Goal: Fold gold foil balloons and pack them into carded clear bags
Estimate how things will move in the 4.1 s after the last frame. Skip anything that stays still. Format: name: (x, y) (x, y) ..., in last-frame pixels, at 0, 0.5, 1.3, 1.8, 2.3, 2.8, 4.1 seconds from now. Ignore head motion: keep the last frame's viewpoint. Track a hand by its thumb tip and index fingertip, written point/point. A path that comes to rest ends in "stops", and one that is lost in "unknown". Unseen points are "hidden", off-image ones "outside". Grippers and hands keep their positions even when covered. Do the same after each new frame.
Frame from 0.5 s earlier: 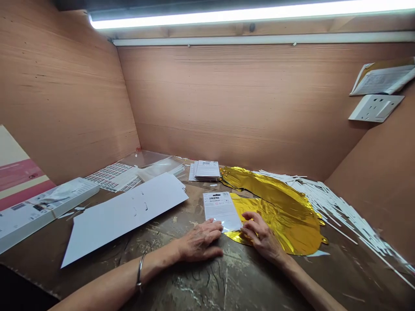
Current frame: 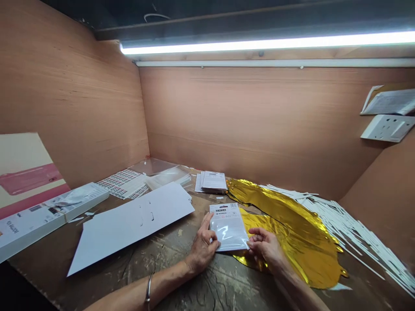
printed card pack in clear bag: (228, 227) (220, 179) (208, 176) stops
gold foil balloon: (289, 246) (289, 246) (289, 246) (289, 246) (274, 234) (283, 230) (297, 223)
left hand: (217, 242)/(217, 247) (208, 186)/(206, 181) (227, 207)/(225, 216) unknown

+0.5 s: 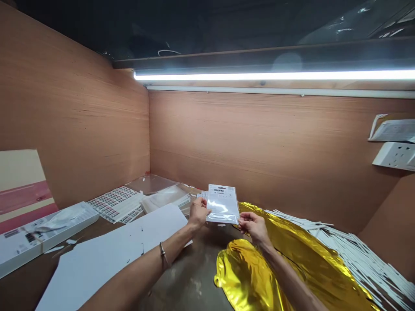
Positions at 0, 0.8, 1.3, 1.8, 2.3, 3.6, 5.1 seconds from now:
printed card pack in clear bag: (222, 204) (210, 199) stops
gold foil balloon: (259, 278) (259, 278) (259, 278) (273, 287) (274, 284) (285, 279) (232, 198)
left hand: (210, 212)/(207, 207) (231, 242)/(229, 254) unknown
right hand: (237, 220)/(241, 218) (237, 236)/(236, 228) (342, 296)/(335, 290) (352, 295)/(347, 279) (351, 293)/(347, 283) (356, 280)/(353, 280) (354, 231)/(351, 213)

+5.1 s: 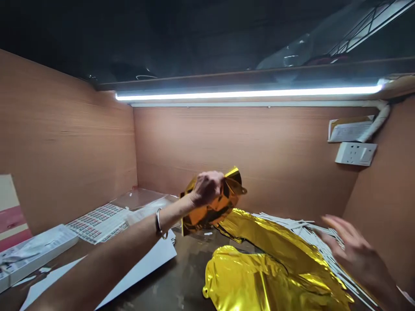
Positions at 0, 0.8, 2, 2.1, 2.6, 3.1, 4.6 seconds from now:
gold foil balloon: (211, 206) (236, 243) (242, 232) (241, 234) (244, 266) (235, 303) outside
left hand: (218, 180)/(221, 182) (220, 217)/(223, 214) (234, 243)/(234, 238) (228, 248)/(232, 247) (193, 227)/(198, 227) (195, 226)/(195, 226) outside
right hand: (312, 225)/(311, 209) (239, 196)/(235, 192) (258, 176)/(255, 180) (260, 169)/(257, 171) (295, 307)/(274, 308) outside (217, 298)/(217, 302)

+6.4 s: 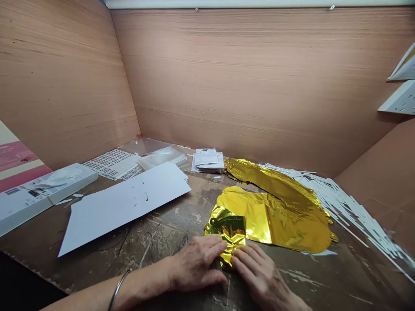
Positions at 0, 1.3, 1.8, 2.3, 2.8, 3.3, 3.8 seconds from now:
gold foil balloon: (228, 238) (234, 230) (217, 243) (223, 237) (228, 231) stops
white folding packaging card: (125, 204) (125, 204) (125, 204) (136, 188) (201, 218) (204, 212) (206, 211)
left hand: (228, 287)/(229, 251) (227, 230)/(228, 226) (187, 226)/(192, 210) (147, 203)/(150, 202) (193, 223)/(198, 215) (184, 191)/(174, 183) (176, 181)/(164, 182)
right hand: (242, 271)/(229, 262) (242, 239)/(243, 218) (230, 234)/(237, 251) unknown

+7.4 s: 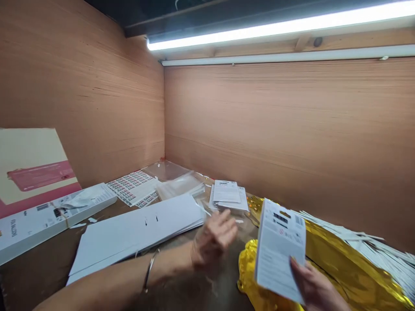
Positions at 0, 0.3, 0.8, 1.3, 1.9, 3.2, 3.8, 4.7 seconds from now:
white folding packaging card: hidden (286, 260) (287, 240) outside outside (241, 278) (230, 267) (245, 254)
clear plastic bag: (224, 223) (260, 281) (241, 278) (230, 257) (226, 275) (241, 278) (230, 267) (245, 254)
left hand: (233, 230)/(240, 230) outside/(269, 274) (259, 285)/(259, 283) (234, 250)/(231, 260) (231, 251)/(228, 260) (229, 303)/(239, 284) (224, 275)/(228, 262) (245, 289)/(242, 251)

